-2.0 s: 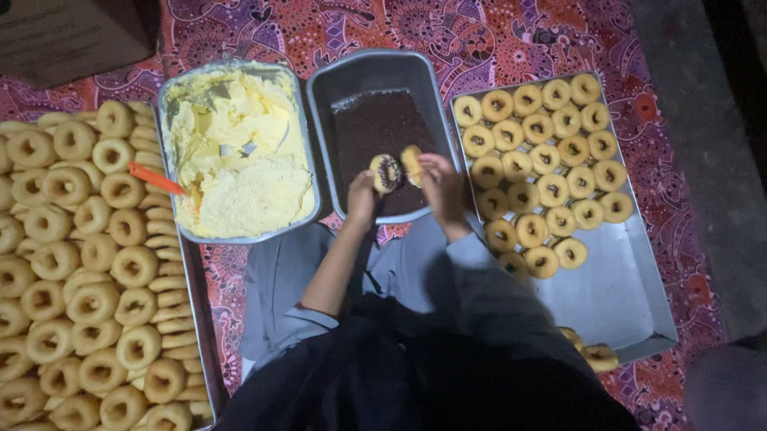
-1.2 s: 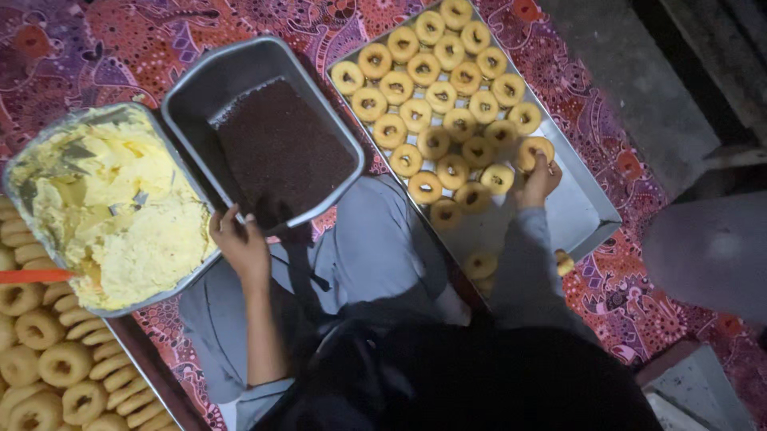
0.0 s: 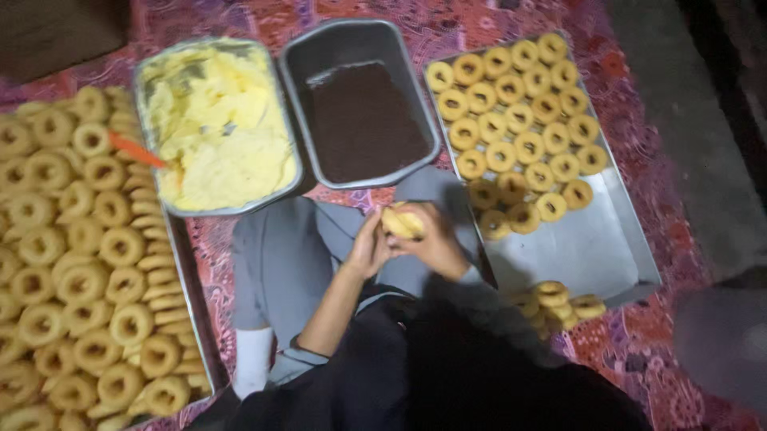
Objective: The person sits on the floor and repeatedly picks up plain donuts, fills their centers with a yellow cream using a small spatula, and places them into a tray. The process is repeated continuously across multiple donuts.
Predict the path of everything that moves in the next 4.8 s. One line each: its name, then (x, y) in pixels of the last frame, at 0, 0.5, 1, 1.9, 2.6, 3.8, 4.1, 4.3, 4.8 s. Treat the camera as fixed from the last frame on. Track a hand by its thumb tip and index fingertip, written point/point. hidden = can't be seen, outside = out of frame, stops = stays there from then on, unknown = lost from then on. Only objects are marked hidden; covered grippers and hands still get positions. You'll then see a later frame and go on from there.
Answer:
golden ring donut: (406, 221) (256, 247) (193, 226) (206, 224) (334, 154) (453, 143) (607, 204) (598, 193) (602, 191)
golden ring donut: (397, 225) (251, 254) (213, 256) (224, 243) (297, 187) (450, 153) (600, 211) hidden hidden
left hand: (375, 206)/(396, 205) (225, 246)/(241, 229) (182, 262)/(199, 241) (202, 250)/(214, 229) (281, 192)/(293, 178) (351, 152)/(346, 140) (272, 239)/(263, 237) (269, 251)/(249, 241) (273, 246)/(251, 242)
right hand: (404, 234)/(408, 211) (262, 258)/(256, 243) (208, 245)/(199, 237) (232, 239)/(214, 229) (340, 172)/(334, 161) (471, 152)/(464, 147) (611, 207)/(611, 203) (605, 192)/(602, 196) (539, 213)/(542, 214)

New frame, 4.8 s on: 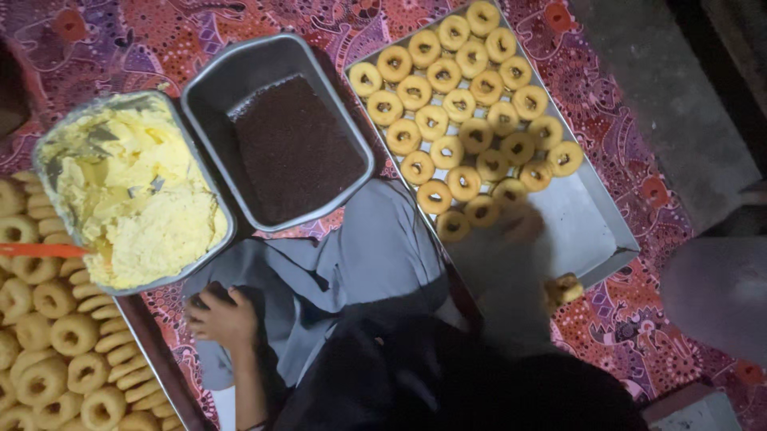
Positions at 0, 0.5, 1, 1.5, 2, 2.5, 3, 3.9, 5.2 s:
orange-handled spatula: (50, 250) (50, 250) (50, 250) (102, 172) (97, 164) (138, 153) (194, 165) (240, 214) (79, 241)
left hand: (233, 289)/(209, 289) (230, 287)/(201, 291) (206, 286)/(151, 295) (192, 286)/(141, 292) (194, 283)/(147, 287) (199, 280)/(150, 288) (193, 283)/(144, 290) (190, 285)/(141, 291) (194, 282)/(147, 288)
right hand: (511, 199)/(514, 200) (461, 210)/(469, 199) (80, 284)/(23, 287) (69, 157)/(83, 151) (59, 153)/(63, 149) (129, 158)/(130, 148) (199, 171)/(200, 165) (242, 226)/(237, 217) (14, 249)/(14, 251)

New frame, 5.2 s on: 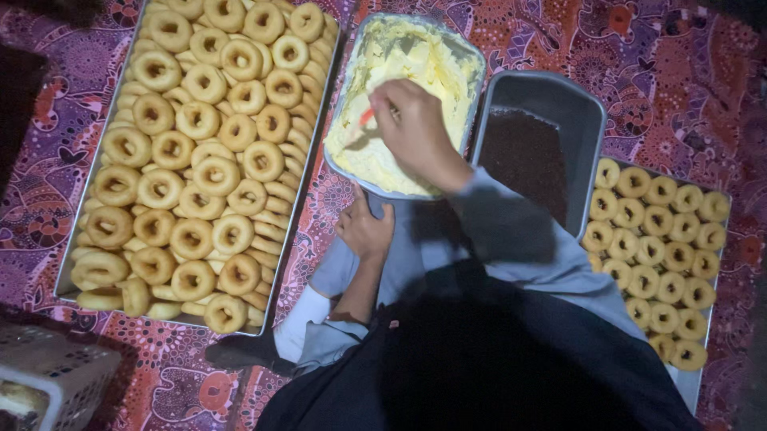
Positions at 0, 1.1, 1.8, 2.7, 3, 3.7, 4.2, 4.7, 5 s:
orange-handled spatula: (366, 117) (318, 110) stops
golden ring donut: hidden hidden (611, 352) (357, 207) (372, 168) (392, 147) (355, 191) (497, 170) (534, 181)
golden ring donut: hidden hidden (603, 351) (340, 212) (341, 208) (348, 205) (352, 211) (443, 186) (504, 165)
left hand: (386, 206)/(353, 182) (388, 204)/(371, 196) (459, 257)/(455, 241) (332, 205)/(322, 202) (309, 202)/(334, 190) (317, 203)/(341, 189) (336, 204)/(350, 191) (428, 186)/(439, 178) (500, 166)/(499, 156)
right hand: (382, 103)/(377, 103) (564, 401)/(582, 405) (592, 346)/(625, 341) (367, 218)/(366, 201) (368, 186)/(362, 171) (380, 169)/(376, 153) (375, 203)/(365, 192) (491, 185)/(498, 178) (537, 192)/(543, 184)

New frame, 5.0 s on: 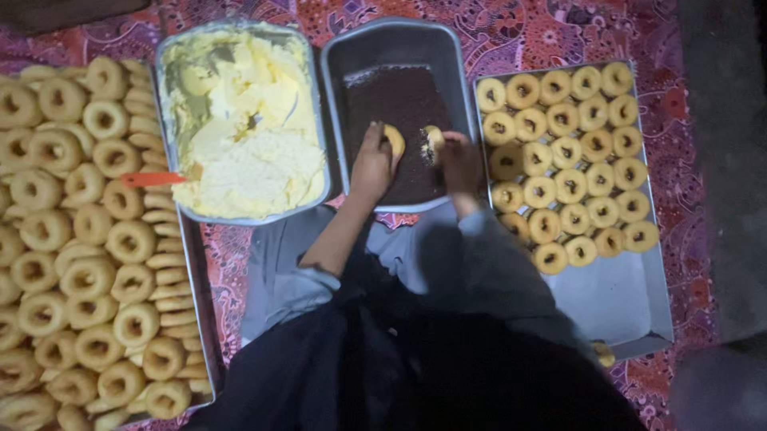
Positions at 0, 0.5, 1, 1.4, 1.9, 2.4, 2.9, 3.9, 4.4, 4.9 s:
golden ring donut: (431, 142) (409, 156) (563, 284) (527, 295) (528, 306) stops
golden ring donut: (391, 142) (405, 171) (556, 292) hidden hidden hidden hidden hidden hidden hidden
golden ring donut: hidden hidden hidden hidden hidden (325, 283) (237, 191) (212, 244) (409, 157) (414, 143)
golden ring donut: hidden hidden hidden hidden hidden (317, 294) (231, 266) (234, 253) (347, 186) (386, 153)
left hand: (386, 146)/(383, 134) (388, 166)/(401, 155) (328, 242)/(320, 235) (302, 238)/(279, 220) (260, 267)/(245, 262) (290, 269)/(314, 250) (202, 278)/(218, 256) (208, 257)/(222, 233) (337, 193)/(347, 181) (372, 153)/(385, 153)
right hand: (435, 156)/(438, 145) (427, 166)/(436, 146) (570, 293)/(569, 282) (537, 296)/(538, 285) (527, 324)/(529, 314) (315, 290)/(314, 265) (245, 208)/(226, 194) (240, 251)/(224, 242) (398, 167)/(398, 156) (421, 156)/(418, 141)

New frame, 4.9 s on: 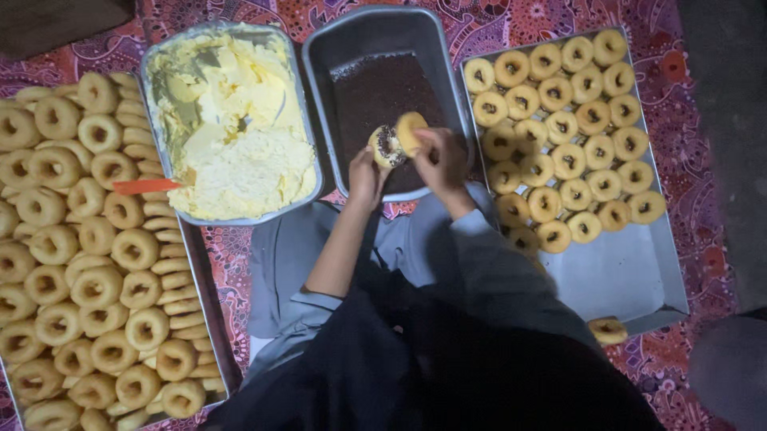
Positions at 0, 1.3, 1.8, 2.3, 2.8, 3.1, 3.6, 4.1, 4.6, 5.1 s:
golden ring donut: (412, 133) (553, 268) stops
golden ring donut: hidden hidden (529, 280) (253, 210) (229, 200) (217, 247) (238, 187) (288, 202) (423, 141) (389, 136)
golden ring donut: hidden hidden (515, 289) (245, 273) (228, 254) (230, 263) (230, 255) (287, 226) (381, 145) (386, 152)
left hand: (372, 147)/(386, 146) (268, 242)/(248, 238) (364, 271)/(367, 260) (223, 277)/(229, 266) (203, 267)/(216, 244) (204, 270)/(216, 244) (213, 271)/(218, 249) (271, 228)/(278, 210) (388, 148)/(382, 136) (371, 151)/(378, 145)
right hand: (420, 146)/(416, 131) (586, 324)/(589, 319) (529, 284)/(530, 258) (259, 229)/(246, 214) (231, 223)/(213, 215) (231, 252)/(213, 247) (236, 216)/(220, 207) (302, 218)/(289, 201) (419, 154)/(426, 138) (401, 141)/(420, 112)

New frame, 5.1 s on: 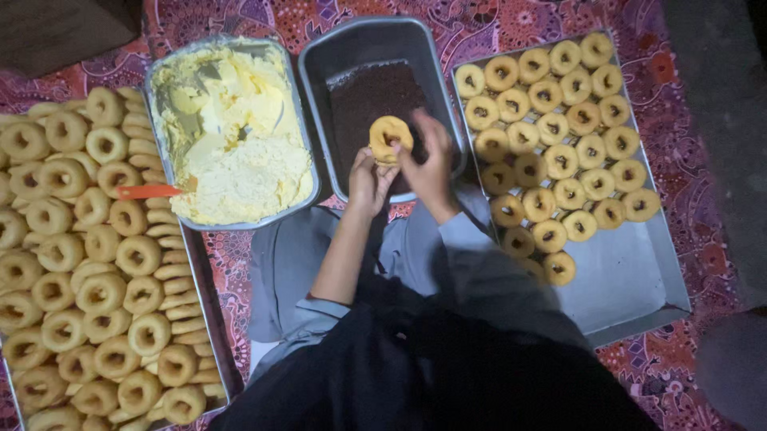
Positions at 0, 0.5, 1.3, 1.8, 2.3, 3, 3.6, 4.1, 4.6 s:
golden ring donut: (389, 138) (605, 234) (582, 250) stops
golden ring donut: (386, 153) (601, 246) hidden hidden hidden hidden hidden hidden hidden
golden ring donut: hidden hidden (561, 351) (375, 288) (289, 299) (210, 201) (206, 238) (201, 233) (228, 185)
golden ring donut: hidden hidden hidden hidden hidden (213, 304) (228, 256) (224, 249) (223, 242)
left hand: (372, 153)/(379, 147) (317, 229)/(306, 225) (267, 253)/(247, 247) (341, 282)/(364, 265) (220, 318)/(211, 306) (187, 306)/(201, 293) (195, 262)/(217, 235) (203, 258)/(208, 236) (201, 258)/(209, 235)
right hand: (400, 142)/(418, 112) (598, 240)/(611, 235) (544, 339)/(563, 328) (382, 281)/(381, 257) (306, 305)/(295, 287) (221, 205)/(203, 189) (226, 247)/(208, 232) (225, 238)/(203, 227) (226, 212)/(214, 200)

